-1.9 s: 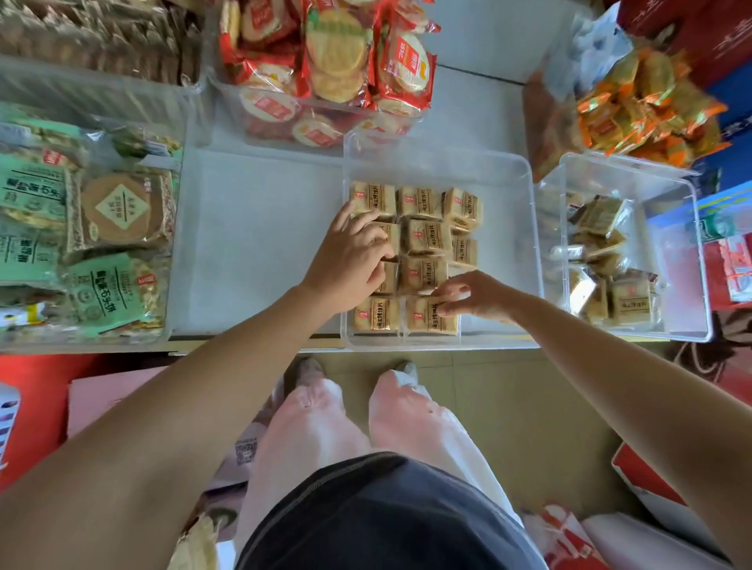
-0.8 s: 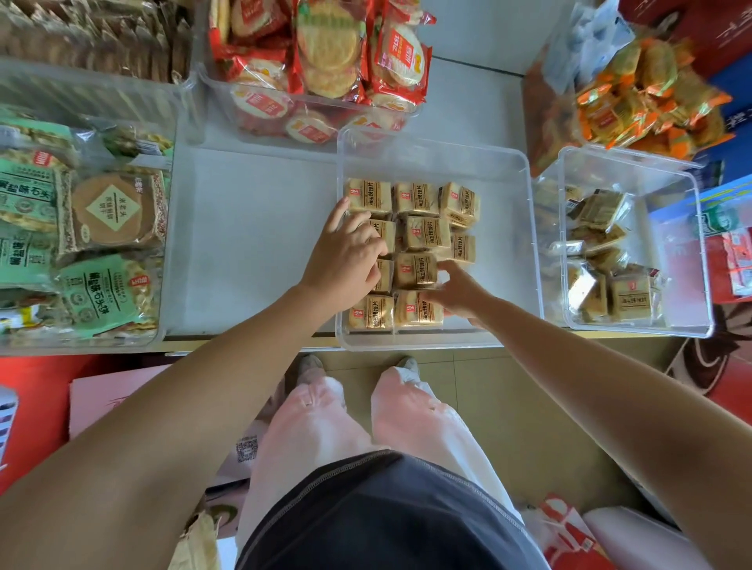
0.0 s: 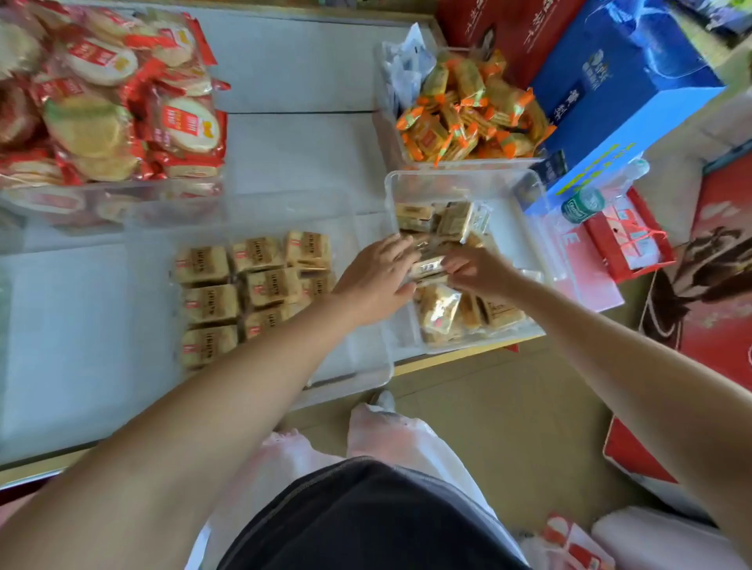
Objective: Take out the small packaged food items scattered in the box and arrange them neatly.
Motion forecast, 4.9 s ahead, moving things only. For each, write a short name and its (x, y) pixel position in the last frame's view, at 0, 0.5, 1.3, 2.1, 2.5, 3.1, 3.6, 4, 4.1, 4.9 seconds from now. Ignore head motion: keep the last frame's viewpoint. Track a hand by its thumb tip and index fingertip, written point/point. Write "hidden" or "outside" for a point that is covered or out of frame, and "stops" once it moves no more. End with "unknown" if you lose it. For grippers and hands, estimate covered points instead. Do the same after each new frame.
tan wrapped snack packet: hidden hidden (434, 225) (418, 244) (400, 266) (282, 277) (238, 286) (225, 289) (231, 284) (239, 310)
tan wrapped snack packet: hidden hidden (450, 220) (442, 224) (417, 240) (318, 259) (274, 265) (278, 272) (294, 278) (283, 306)
left hand: (413, 279)/(413, 249) (431, 282)/(419, 264) (422, 216)/(411, 213) (408, 222)/(406, 228) (389, 239)/(394, 245) (287, 252)/(290, 251) (255, 276)/(255, 265) (227, 268)/(237, 266) (221, 277)/(235, 270) (229, 283)/(250, 275)
right hand: (449, 279)/(440, 270) (449, 305)/(443, 285) (454, 220)/(478, 203) (451, 246)/(445, 205) (412, 246)/(408, 211) (327, 253)/(343, 258) (289, 262)/(293, 268) (299, 273)/(305, 268) (309, 267)/(307, 262) (285, 293)/(284, 272)

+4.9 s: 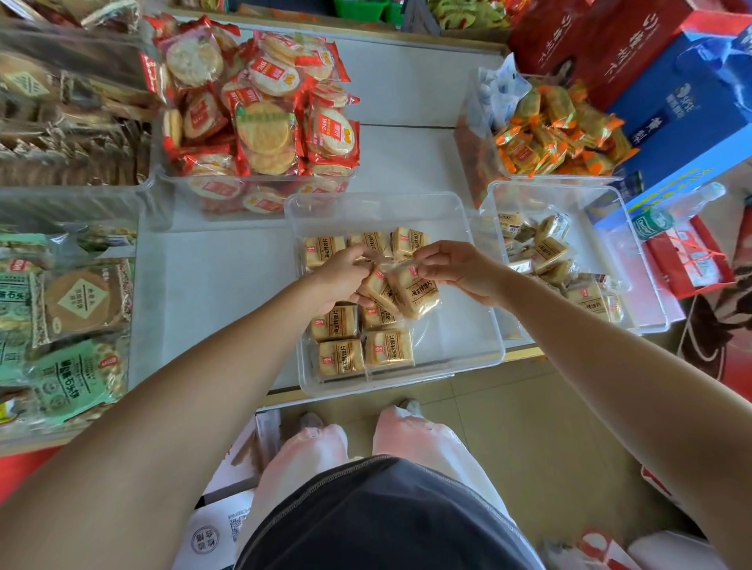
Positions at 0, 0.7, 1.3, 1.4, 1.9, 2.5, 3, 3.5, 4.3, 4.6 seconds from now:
tan wrapped snack packet: (378, 289) (392, 290) (397, 297) (400, 298) (426, 308) (421, 288) (417, 272) stops
tan wrapped snack packet: (414, 289) (408, 285) (414, 283) (417, 285) (430, 300) (427, 283) (420, 270) (432, 305) (419, 307) (421, 308)
left hand: (368, 266)/(383, 261) (399, 275)/(390, 277) (406, 276)/(407, 286) (406, 273)/(401, 292) (382, 335)/(391, 302) (389, 319)/(391, 278) (387, 318)/(388, 279) (393, 316)/(391, 275) (387, 316)/(389, 275) (386, 318)/(390, 275)
right hand: (420, 277)/(414, 260) (414, 288)/(404, 262) (406, 306)/(405, 262) (413, 310)/(411, 264) (437, 316)/(424, 281) (436, 296)/(430, 267) (426, 278)/(420, 257) (435, 324)/(424, 290) (416, 324)/(420, 296) (414, 322)/(423, 299)

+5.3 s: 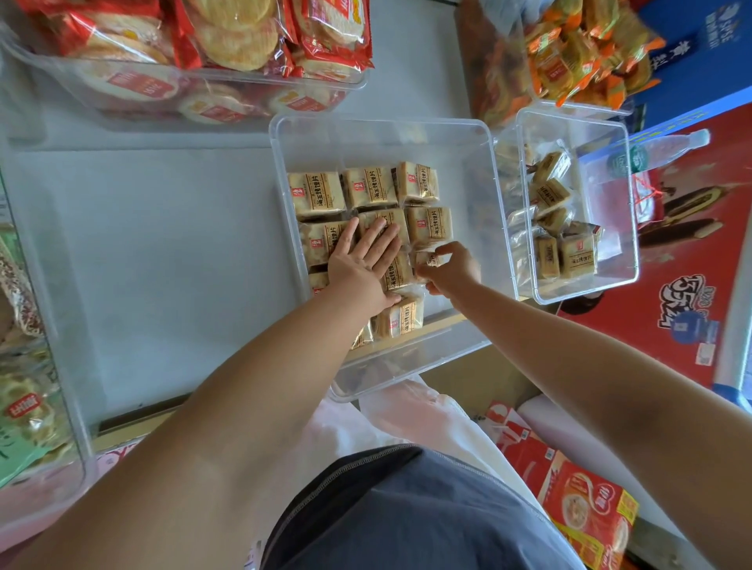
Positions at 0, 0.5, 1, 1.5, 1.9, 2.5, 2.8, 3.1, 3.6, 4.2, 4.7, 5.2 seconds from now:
tan wrapped snack packet: hidden hidden hidden hidden (567, 186) (551, 170) (586, 196) (566, 182) (531, 179) (517, 185) (458, 256) (450, 284)
tan wrapped snack packet: hidden hidden hidden hidden hidden (548, 165) (543, 164) (539, 163) (516, 151) (543, 167) (484, 226) (475, 248)
left hand: (404, 292)/(397, 230) (410, 297)/(396, 230) (406, 296)/(395, 229) (428, 247)/(406, 213) (550, 229)/(549, 192) (538, 218)/(527, 182) (601, 181)/(580, 170) (577, 162)/(549, 157) (534, 169)/(515, 162) (522, 180)/(503, 155) (467, 231)/(480, 217) (450, 266)/(455, 266)
right hand: (414, 268)/(436, 255) (411, 266)/(423, 249) (411, 269)/(431, 255) (460, 225)/(453, 218) (565, 207)/(568, 203) (555, 190)/(562, 166) (589, 193)/(594, 170) (558, 167)/(551, 152) (528, 160)/(530, 148) (555, 195)/(555, 172) (491, 264)/(497, 217) (480, 290)/(482, 243)

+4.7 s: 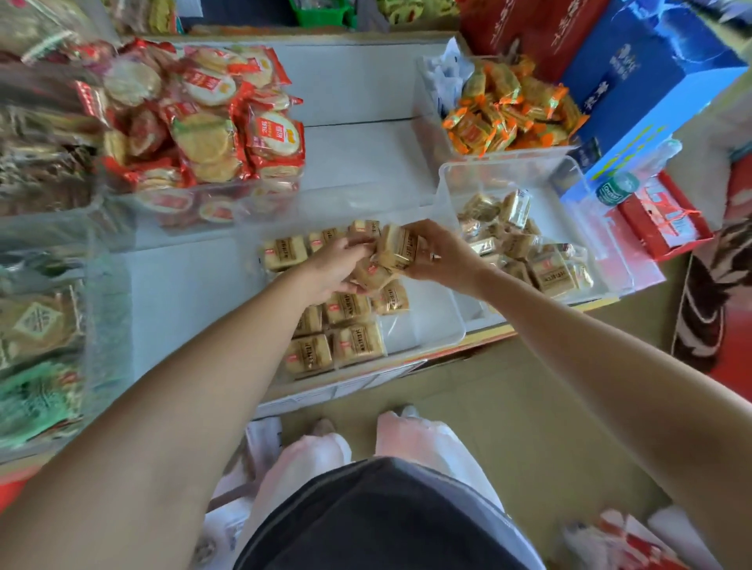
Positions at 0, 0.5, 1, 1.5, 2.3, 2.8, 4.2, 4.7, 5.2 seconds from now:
tan wrapped snack packet: (371, 270) (365, 291) (341, 282) (337, 277) (330, 265) (332, 254) (342, 261) (354, 261) (374, 286)
tan wrapped snack packet: (397, 247) (393, 266) (387, 267) (379, 282) (355, 288) (379, 285) (385, 292) (379, 289) (379, 289)
left hand: (371, 248)/(381, 237) (360, 277)/(365, 276) (332, 287)/(332, 277) (325, 283)/(322, 273) (316, 269)/(314, 261) (328, 284)/(338, 238) (337, 282)/(342, 235) (346, 278)/(329, 219) (366, 259)/(366, 255)
right hand: (406, 275)/(403, 237) (398, 297)/(398, 260) (381, 293)/(390, 255) (374, 295)/(394, 264) (355, 304)/(360, 266) (380, 296)/(393, 265) (380, 311)/(393, 285) (362, 257)/(372, 256) (370, 270)/(372, 249)

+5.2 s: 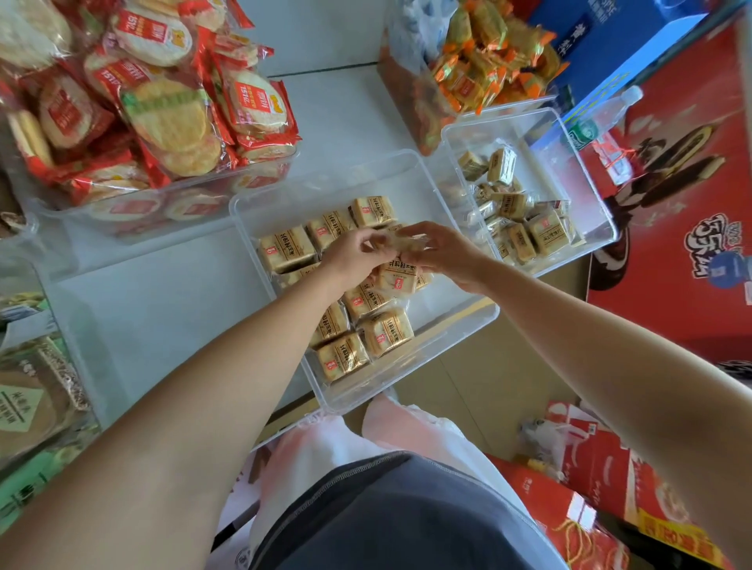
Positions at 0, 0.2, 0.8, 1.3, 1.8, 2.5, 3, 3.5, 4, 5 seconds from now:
tan wrapped snack packet: (397, 273) (403, 279) (418, 279) (441, 306) (424, 312) stops
tan wrapped snack packet: hidden hidden hidden hidden hidden hidden hidden (487, 186) (470, 189) (473, 233)
left hand: (402, 250)/(392, 243) (402, 260)/(398, 253) (417, 303)/(402, 282) (388, 327)/(393, 282) (380, 328)/(385, 284) (383, 326)/(386, 277) (390, 318)/(381, 270) (469, 217)/(459, 196) (492, 217)/(476, 176) (466, 221)/(459, 222)
right hand: (403, 261)/(398, 236) (410, 266)/(404, 247) (425, 284)/(420, 256) (443, 302)/(437, 286) (423, 299)/(421, 287) (430, 286)/(427, 285) (401, 296)/(414, 266) (497, 178)/(489, 180) (473, 201)/(488, 212) (485, 214)/(474, 200)

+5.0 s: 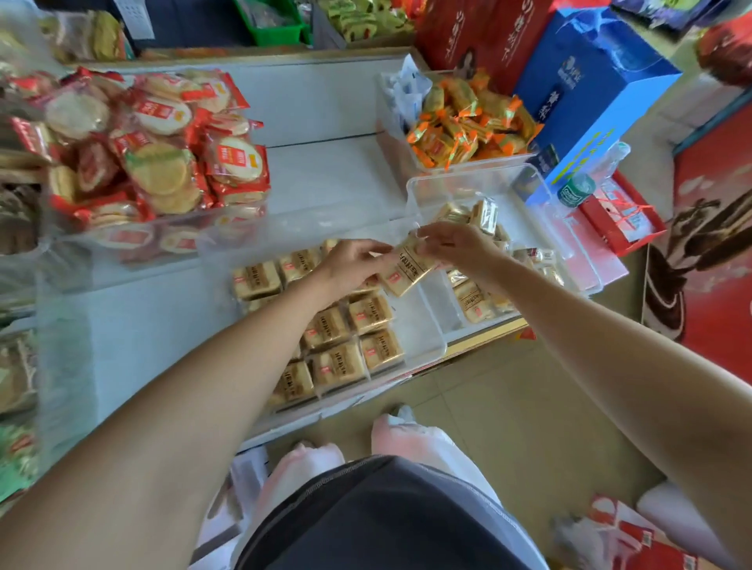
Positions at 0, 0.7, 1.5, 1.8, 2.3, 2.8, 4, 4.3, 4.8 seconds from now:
tan wrapped snack packet: (405, 267) (381, 338) (378, 345) (378, 340) (378, 340) (378, 340) hidden hidden hidden
tan wrapped snack packet: (483, 216) (483, 216) (483, 216) (483, 216) (481, 219) (482, 221) (473, 298) stops
tan wrapped snack packet: (454, 215) (454, 215) (454, 215) (454, 215) (454, 215) (454, 215) (451, 216) (471, 254) (453, 256)
left hand: (397, 256)/(396, 258) (356, 327)/(350, 316) (345, 342)/(341, 314) (388, 264)/(388, 252) (454, 228)/(432, 201) (450, 227)/(430, 209) (438, 227)/(420, 197) (439, 222)/(421, 197) (438, 236)/(418, 204)
right hand: (417, 250)/(413, 238) (379, 341)/(373, 321) (371, 317)/(375, 320) (420, 236)/(416, 237) (483, 224)/(472, 202) (485, 225)/(474, 208) (451, 218)/(444, 209) (472, 236)/(459, 234) (435, 253)/(425, 242)

